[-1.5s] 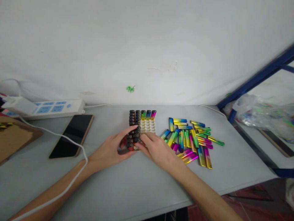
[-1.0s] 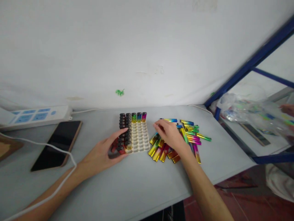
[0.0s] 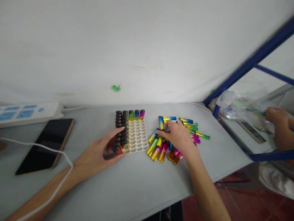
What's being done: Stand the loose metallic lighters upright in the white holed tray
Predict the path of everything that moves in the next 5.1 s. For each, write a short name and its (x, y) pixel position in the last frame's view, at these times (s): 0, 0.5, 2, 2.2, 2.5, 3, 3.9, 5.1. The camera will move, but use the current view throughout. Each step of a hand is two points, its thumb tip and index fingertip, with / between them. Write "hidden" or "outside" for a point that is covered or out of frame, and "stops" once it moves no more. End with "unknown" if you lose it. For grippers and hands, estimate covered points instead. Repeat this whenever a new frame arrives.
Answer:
green-gold metallic lighter: (165, 130) (158, 130) (155, 126) (145, 123) (133, 118) stops
right hand: (157, 131)/(165, 130) (152, 127)/(154, 129) (145, 123)/(152, 131) (142, 123)/(144, 127) (133, 117)/(138, 122) (130, 119)/(133, 119) (182, 134)/(182, 134) (177, 143)/(175, 141)

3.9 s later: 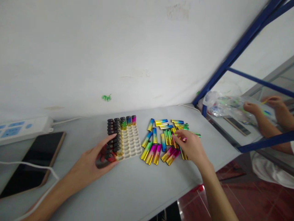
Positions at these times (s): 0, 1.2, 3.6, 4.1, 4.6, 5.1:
green-gold metallic lighter: hidden hidden hidden (137, 124) (127, 128) (125, 129)
right hand: (173, 135)/(174, 135) (168, 144)/(166, 142) unknown

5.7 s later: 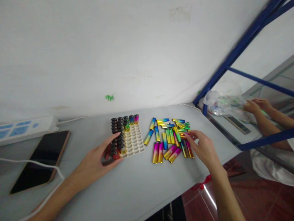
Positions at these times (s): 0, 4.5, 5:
right hand: (186, 133)/(187, 135) (130, 127)/(137, 134) (128, 129)/(131, 130)

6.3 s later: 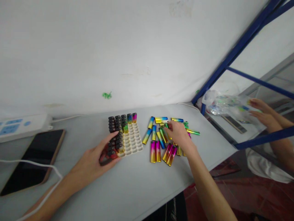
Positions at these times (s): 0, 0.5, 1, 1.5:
green-gold metallic lighter: (164, 126) (150, 114) (144, 126) (143, 124)
right hand: (166, 128)/(166, 128) (143, 110)/(145, 120) (135, 123)/(143, 133) (133, 120)/(141, 129)

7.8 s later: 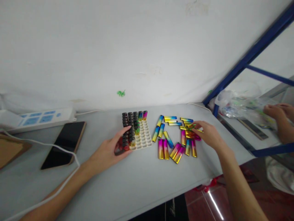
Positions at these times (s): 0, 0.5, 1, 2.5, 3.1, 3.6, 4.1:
green-gold metallic lighter: (191, 127) (189, 127) (179, 122) (149, 127) (141, 132) (138, 133) (138, 133)
right hand: (192, 129)/(192, 126) (187, 130)/(186, 130) (180, 120)/(180, 118) (140, 125)/(144, 132) (140, 131)/(144, 135) (138, 134)/(140, 135) (158, 130)/(158, 132)

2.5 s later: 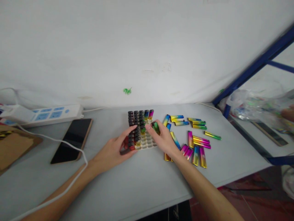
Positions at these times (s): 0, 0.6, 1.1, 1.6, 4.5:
green-gold metallic lighter: (155, 127) (146, 132) (144, 132) stops
green-gold metallic lighter: (199, 127) (199, 127) (199, 127) (199, 127) (161, 129)
right hand: (146, 125)/(150, 132) (146, 130)/(150, 135) (143, 133)/(145, 134) (164, 130)/(164, 133) (158, 115)/(159, 138)

